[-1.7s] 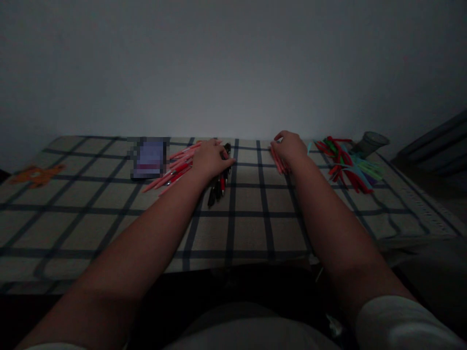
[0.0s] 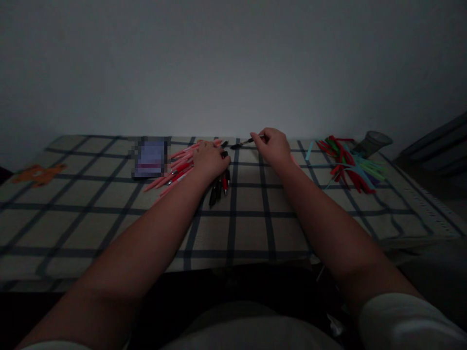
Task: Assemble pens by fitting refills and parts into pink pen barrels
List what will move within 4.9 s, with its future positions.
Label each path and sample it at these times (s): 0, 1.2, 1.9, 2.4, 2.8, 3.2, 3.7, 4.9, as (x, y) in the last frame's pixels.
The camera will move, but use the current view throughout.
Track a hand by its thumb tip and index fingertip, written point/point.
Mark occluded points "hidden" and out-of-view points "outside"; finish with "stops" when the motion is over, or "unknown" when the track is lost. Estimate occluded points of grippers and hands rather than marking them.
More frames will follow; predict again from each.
black pen barrel: (247, 142) (243, 145) stops
left hand: (229, 157)/(226, 155) (240, 150)/(241, 144) (241, 151)/(240, 145) (241, 152)/(242, 146) (240, 153)/(241, 144) (241, 151)/(238, 147) (242, 152)/(239, 148) (241, 151)/(239, 153)
right hand: (252, 134)/(256, 142) (244, 128)/(249, 148) (241, 132)/(252, 152) stops

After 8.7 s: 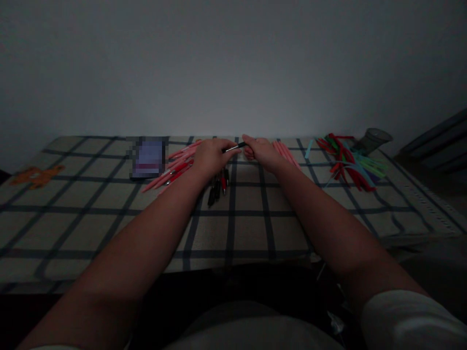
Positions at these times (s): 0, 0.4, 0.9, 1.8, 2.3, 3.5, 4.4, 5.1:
left hand: (239, 150)/(236, 148) (239, 148)/(236, 158) (238, 151)/(236, 148) (234, 150)/(232, 146) stops
right hand: (238, 132)/(251, 151) (239, 138)/(249, 149) (241, 130)/(250, 148) (243, 137)/(246, 144) stops

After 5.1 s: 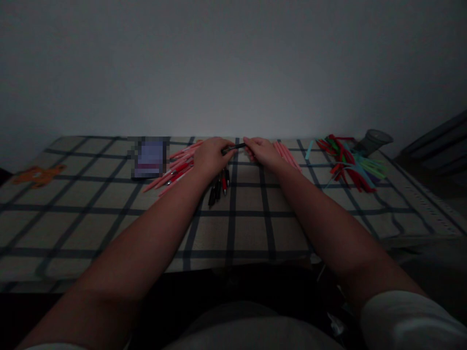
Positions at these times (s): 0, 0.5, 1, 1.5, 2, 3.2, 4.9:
right hand: (242, 138)/(247, 150) (244, 142)/(245, 146) (242, 139)/(249, 152) (243, 145)/(244, 142) (242, 137)/(249, 151) (245, 142)/(244, 141) (260, 158)/(256, 155)

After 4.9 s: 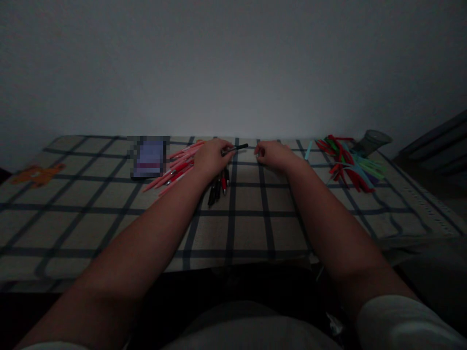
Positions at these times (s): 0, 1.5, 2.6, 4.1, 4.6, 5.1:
black pen barrel: (233, 149) (233, 152) (226, 149) stops
black pen grip section: hidden (251, 150) (257, 144) (262, 153) (263, 160) (264, 162)
small pen tip: (255, 152) hidden hidden (248, 158) stops
right hand: (260, 158)/(256, 155) (244, 155)/(239, 152) (252, 148)/(248, 145) (261, 160)/(261, 158) (266, 166)/(265, 165) (266, 166)/(263, 163)

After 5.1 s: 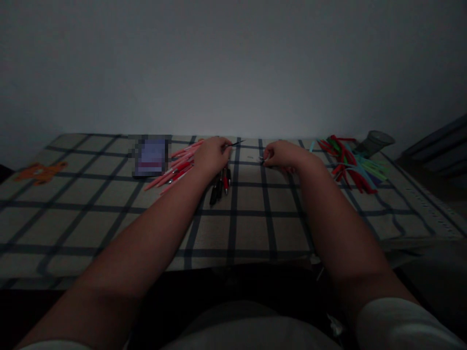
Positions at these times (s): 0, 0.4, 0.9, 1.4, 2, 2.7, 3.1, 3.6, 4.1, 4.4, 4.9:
black pen barrel: (225, 147) (228, 149) (232, 152) (233, 154) (225, 148) (224, 145) (226, 144) (234, 148) stops
thin pen refill: (238, 142) (241, 147) (244, 153) (247, 155) (255, 162) (259, 161) (258, 160) hidden hidden hidden hidden
left hand: (229, 148)/(231, 146) (233, 149)/(235, 148) (238, 155)/(240, 153) (239, 156)/(242, 155) (230, 147)/(232, 144) (231, 146)/(232, 140) (236, 142)/(235, 137) (245, 150)/(245, 144) (246, 155)/(248, 149) (245, 153)/(245, 149) (243, 151)/(244, 148)
right hand: (268, 166)/(265, 162) (261, 148)/(263, 148) (251, 158)/(251, 156) (254, 157)/(252, 158) (266, 167)/(266, 167) (269, 169)/(271, 168) (258, 158)/(265, 162) (243, 154)/(238, 149) (245, 156)/(241, 151) (246, 153)/(241, 148) (248, 148)/(243, 147)

